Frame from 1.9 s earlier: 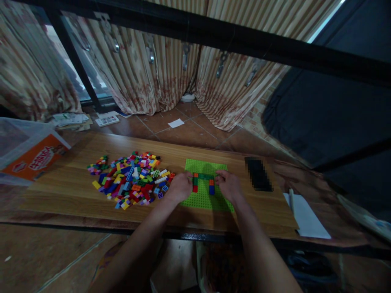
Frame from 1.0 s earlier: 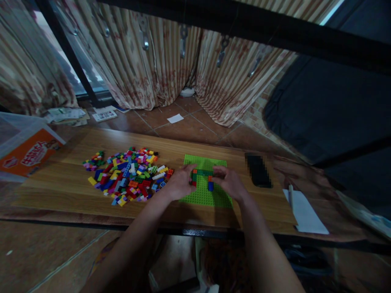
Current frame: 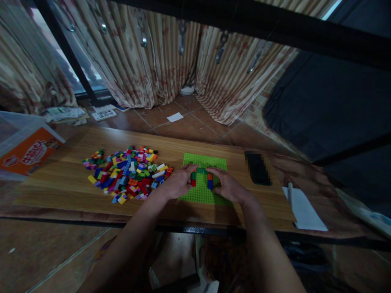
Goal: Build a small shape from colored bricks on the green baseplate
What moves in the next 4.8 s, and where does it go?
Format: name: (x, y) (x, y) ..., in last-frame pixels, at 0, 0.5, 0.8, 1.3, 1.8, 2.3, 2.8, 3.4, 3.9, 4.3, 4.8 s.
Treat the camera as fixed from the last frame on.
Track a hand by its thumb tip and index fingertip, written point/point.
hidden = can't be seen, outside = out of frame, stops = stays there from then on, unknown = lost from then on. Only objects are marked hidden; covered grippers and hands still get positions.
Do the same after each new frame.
left hand: (190, 186)/(200, 168) (188, 183)/(199, 169) (188, 183)/(200, 169) (189, 185)/(201, 170) (189, 184)/(199, 171) (191, 185)/(200, 172) (180, 170)/(188, 157) (133, 144)/(131, 138) (105, 143)/(104, 140) (102, 145)/(99, 142) (106, 147)/(104, 144)
right hand: (215, 190)/(204, 170) (215, 188)/(205, 170) (215, 189)/(206, 170) (214, 185)/(205, 169) (210, 186)/(204, 170) (213, 177)/(205, 166) (210, 166)/(206, 162) (175, 181)/(167, 178) (150, 188)/(141, 183) (142, 184)/(133, 175) (136, 181)/(136, 174)

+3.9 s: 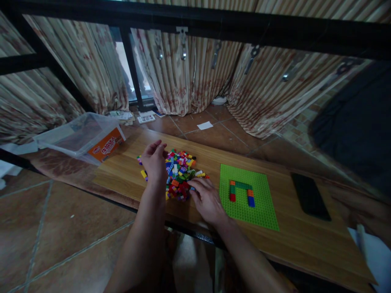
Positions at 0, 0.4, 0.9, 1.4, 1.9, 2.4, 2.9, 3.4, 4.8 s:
orange brick: (175, 183) (175, 183) (175, 183) (175, 183) (175, 183) (174, 181) (174, 179) (181, 176) (206, 185)
left hand: (165, 144)/(162, 142) (162, 145)/(159, 143) (165, 147)/(162, 144) (166, 149)/(163, 145) (164, 148)/(162, 145) (163, 148)/(161, 145) (167, 149)/(164, 145) (175, 150)/(173, 147) (184, 159)/(185, 158)
right hand: (192, 190)/(184, 184) (184, 185)/(177, 175) (179, 182)/(178, 175) (181, 181)/(179, 175) (196, 180)/(187, 177) (175, 183)/(174, 176) (174, 181)/(174, 180) (182, 179)/(179, 176) (211, 187)/(206, 183)

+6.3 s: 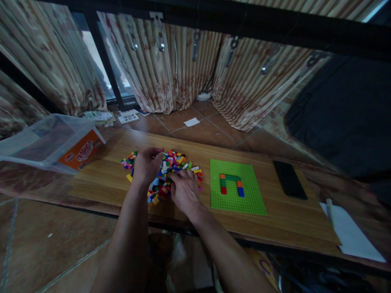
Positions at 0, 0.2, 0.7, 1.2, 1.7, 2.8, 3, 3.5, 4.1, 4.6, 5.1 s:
dark green rectangular brick: hidden hidden (172, 174) (202, 170) (232, 177) (230, 191) stops
left hand: (162, 154)/(163, 152) (163, 155)/(163, 153) (169, 156)/(169, 153) (202, 172)/(203, 168) (221, 178)/(223, 179) (224, 187)/(223, 189) (226, 188)/(222, 188) (226, 188)/(221, 186) (227, 186)/(220, 184) (231, 191)/(220, 183) (220, 170)/(216, 174)
right hand: (173, 184)/(168, 176) (171, 183)/(167, 178) (178, 176)/(172, 172) (204, 168)/(201, 171) (234, 181)/(232, 179) (231, 194)/(229, 192) (231, 193)/(229, 193) (231, 193)/(228, 193) (264, 172)/(260, 173) (249, 171)/(246, 174) (230, 172)/(225, 172)

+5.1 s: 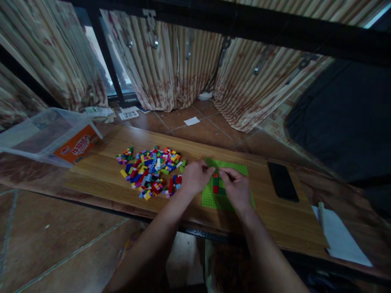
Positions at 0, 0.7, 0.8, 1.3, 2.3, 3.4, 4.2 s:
small light purple brick: hidden hidden hidden hidden (178, 186) (224, 170) (231, 191)
left hand: (212, 168)/(208, 172) (178, 152)/(179, 156) (180, 152)/(181, 156) (185, 155)/(185, 158) (176, 153)/(177, 158) (201, 166)/(201, 166) (224, 193)/(233, 182)
right hand: (221, 171)/(217, 170) (204, 175)/(199, 172) (199, 175)/(194, 172) (192, 176)/(189, 176) (181, 191)/(179, 186) (225, 168)/(223, 166) (229, 190)/(229, 187)

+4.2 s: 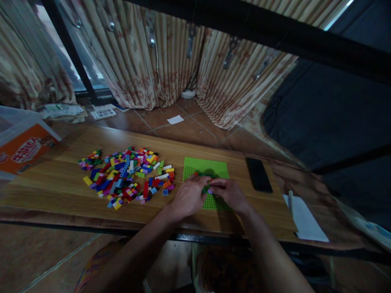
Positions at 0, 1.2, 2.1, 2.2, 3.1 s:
left hand: (204, 193)/(212, 181) (201, 193)/(211, 177) (202, 193)/(210, 176) (202, 193)/(210, 175) (187, 166)/(190, 160)
right hand: (208, 189)/(208, 186) (212, 192)/(208, 191) (210, 192)/(206, 192) (210, 191)/(206, 192) (230, 167)/(218, 163)

